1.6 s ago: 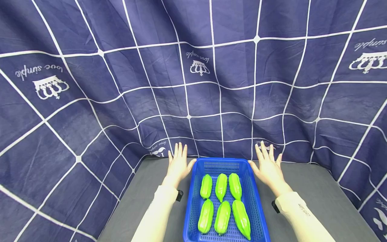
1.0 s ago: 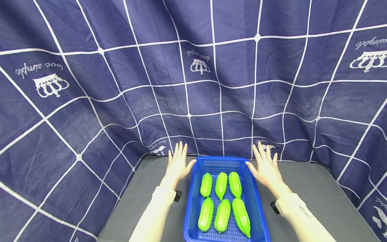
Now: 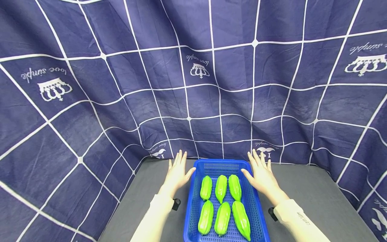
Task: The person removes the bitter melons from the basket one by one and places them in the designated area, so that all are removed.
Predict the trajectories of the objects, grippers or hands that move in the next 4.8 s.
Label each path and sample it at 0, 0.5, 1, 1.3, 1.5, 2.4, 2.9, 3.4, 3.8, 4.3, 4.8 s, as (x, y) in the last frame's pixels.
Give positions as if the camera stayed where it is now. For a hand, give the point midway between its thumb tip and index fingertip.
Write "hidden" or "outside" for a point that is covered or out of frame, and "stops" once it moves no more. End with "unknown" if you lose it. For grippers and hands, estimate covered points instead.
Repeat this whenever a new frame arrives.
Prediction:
green bitter melon: (241, 219) (241, 219) (241, 219) (241, 219) (241, 219) (241, 219) (241, 219) (240, 219) (238, 217) (236, 217) (242, 208)
left hand: (188, 162) (187, 173) (190, 182) (189, 185) (190, 186) (191, 197) stops
right hand: (245, 163) (242, 170) (238, 178) (237, 185) (235, 189) (235, 211) (235, 215) (236, 221) (235, 218) (236, 219) (242, 210)

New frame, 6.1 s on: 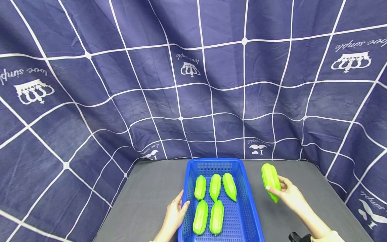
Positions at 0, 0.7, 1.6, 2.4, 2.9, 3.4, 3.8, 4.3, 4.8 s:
green bitter melon: (271, 182) (272, 200) (272, 207) stops
right hand: (273, 184) (275, 203) (274, 212) (268, 181) (246, 166) (231, 167) (227, 178) (227, 185) (228, 189)

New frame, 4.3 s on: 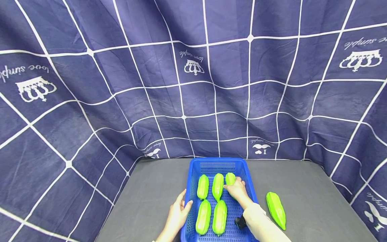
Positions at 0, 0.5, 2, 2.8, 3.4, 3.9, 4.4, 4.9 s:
green bitter melon: (232, 184) (231, 184) (277, 172) (293, 204) (289, 208) stops
right hand: (230, 185) (231, 189) (280, 175) (296, 207) (292, 211) (291, 198) (262, 171) (234, 166)

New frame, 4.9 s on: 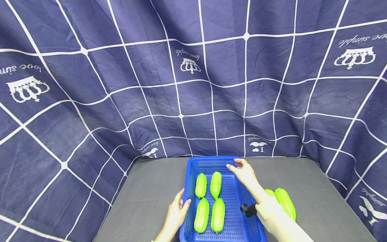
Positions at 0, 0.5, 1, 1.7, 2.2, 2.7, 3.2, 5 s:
green bitter melon: (216, 185) (216, 185) (216, 185) (215, 183) (215, 178) (224, 160) (257, 157) (257, 202)
right hand: (231, 165) (218, 175) (215, 184) (215, 191) (215, 186) (225, 166) (258, 162) (261, 208)

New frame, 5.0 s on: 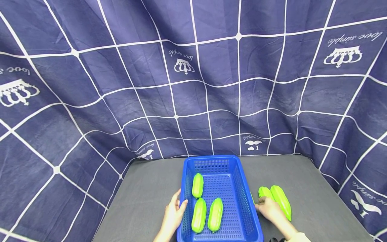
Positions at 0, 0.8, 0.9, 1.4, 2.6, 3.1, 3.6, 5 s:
green bitter melon: (215, 214) (215, 214) (215, 214) (215, 214) (217, 216) (216, 215) (217, 198) (268, 187)
right hand: (257, 205) (238, 176) (234, 174) (219, 184) (212, 209) (212, 209) (213, 191) (269, 180)

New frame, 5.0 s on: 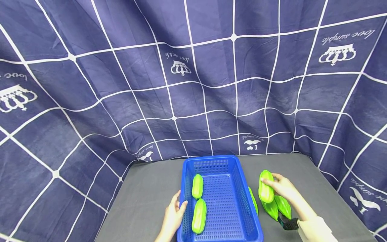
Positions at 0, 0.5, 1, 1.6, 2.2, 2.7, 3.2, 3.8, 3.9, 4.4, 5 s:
green bitter melon: (267, 186) (268, 214) (267, 223) stops
right hand: (267, 179) (266, 206) (264, 217) (265, 215) (251, 189) (225, 174) (208, 179) (201, 206) (200, 209) (198, 215) (199, 215)

